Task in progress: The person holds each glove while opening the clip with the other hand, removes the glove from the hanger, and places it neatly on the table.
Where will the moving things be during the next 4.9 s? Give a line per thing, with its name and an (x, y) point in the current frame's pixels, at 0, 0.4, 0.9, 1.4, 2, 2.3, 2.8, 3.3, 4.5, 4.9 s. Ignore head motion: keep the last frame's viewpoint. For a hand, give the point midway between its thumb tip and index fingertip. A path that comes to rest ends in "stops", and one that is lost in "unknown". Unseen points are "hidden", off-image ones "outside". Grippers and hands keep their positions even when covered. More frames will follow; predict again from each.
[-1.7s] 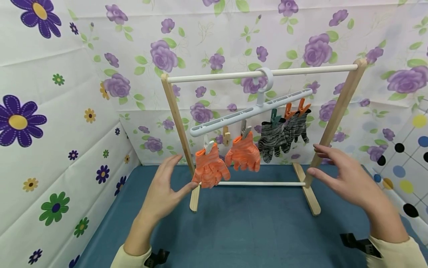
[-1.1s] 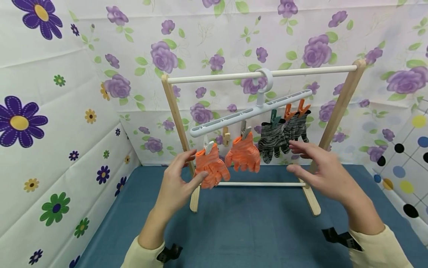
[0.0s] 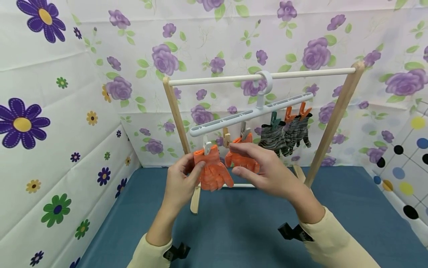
orange knit glove: (213, 170) (213, 173) (214, 176) (215, 177) (214, 177) (213, 178) (212, 180) (206, 182) (188, 188) (178, 190)
white clip: (207, 146) (207, 146) (209, 148) (209, 149) (209, 150) (208, 150) (208, 150) (207, 149) (202, 144) (198, 135)
left hand: (202, 158) (203, 159) (205, 159) (205, 160) (205, 163) (205, 165) (204, 167) (199, 169) (182, 175) (171, 174)
right hand: (229, 158) (216, 151) (208, 145) stops

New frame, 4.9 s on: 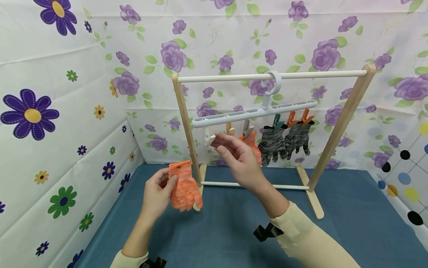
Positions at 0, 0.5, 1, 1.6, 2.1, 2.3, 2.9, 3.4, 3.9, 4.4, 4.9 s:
orange knit glove: (184, 187) (171, 188) (163, 192) (155, 201) (150, 212) (149, 214) (148, 217) (145, 220) stops
left hand: (176, 171) (159, 170) (151, 172) (145, 179) (145, 188) (145, 191) (142, 196) (144, 192) (161, 181) (185, 170) (204, 161)
right hand: (214, 141) (218, 148) (227, 154) (243, 160) (254, 161) (258, 161) (266, 160) (270, 158) (271, 153) (267, 146) (261, 139)

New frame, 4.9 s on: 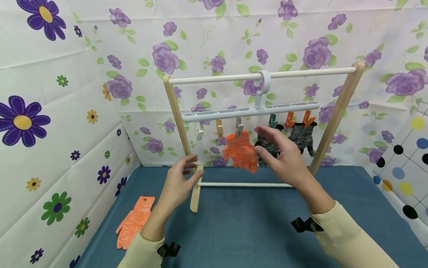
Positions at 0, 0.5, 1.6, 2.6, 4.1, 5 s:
orange knit glove: (240, 152) (240, 152) (239, 154) (241, 160) (238, 167) (224, 180)
left hand: (199, 162) (213, 154) (231, 142) (233, 146) (229, 155) (217, 166)
right hand: (254, 139) (246, 133) (238, 126) stops

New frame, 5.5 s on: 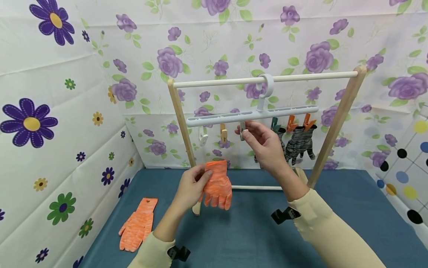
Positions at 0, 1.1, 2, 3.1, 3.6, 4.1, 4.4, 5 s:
orange knit glove: (217, 185) (201, 189) (177, 193) (179, 208) (179, 213) stops
left hand: (211, 171) (192, 178) (176, 184) (172, 195) (172, 198) (170, 200) (169, 200) (178, 193)
right hand: (239, 128) (244, 134) (252, 149) (277, 163) (287, 161) (293, 159) (294, 158) (297, 153)

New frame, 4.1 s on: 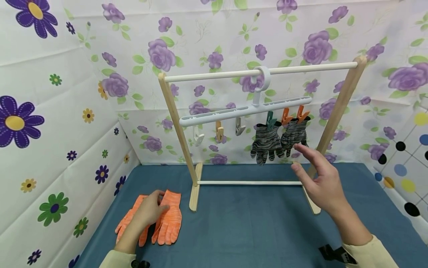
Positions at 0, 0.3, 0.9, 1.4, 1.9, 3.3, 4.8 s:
black and grey knit glove: (267, 141) (267, 141) (267, 141) (267, 141) (267, 141) (267, 141) (268, 155)
left hand: (166, 197) (166, 198) (175, 190) (192, 179) (213, 168) (254, 137) (258, 140)
right hand: (290, 155) (291, 154) (294, 149) (295, 145) (294, 140) (278, 128) (267, 119)

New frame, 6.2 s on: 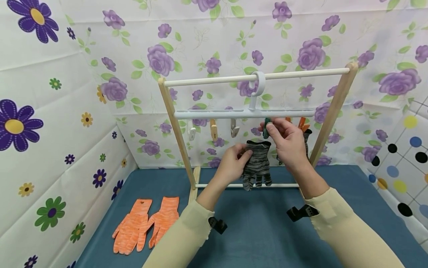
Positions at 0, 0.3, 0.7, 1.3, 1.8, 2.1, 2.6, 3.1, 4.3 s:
black and grey knit glove: (257, 165) (250, 168) (244, 173) (235, 178) (226, 182) (220, 184) (212, 189) (208, 197) (205, 215)
left hand: (248, 149) (243, 155) (236, 160) (226, 166) (219, 168) (212, 167) (205, 173) (202, 179) (201, 195)
right hand: (262, 122) (262, 123) (264, 123) (267, 124) (268, 131) (269, 137) (271, 146) (271, 157) (291, 166)

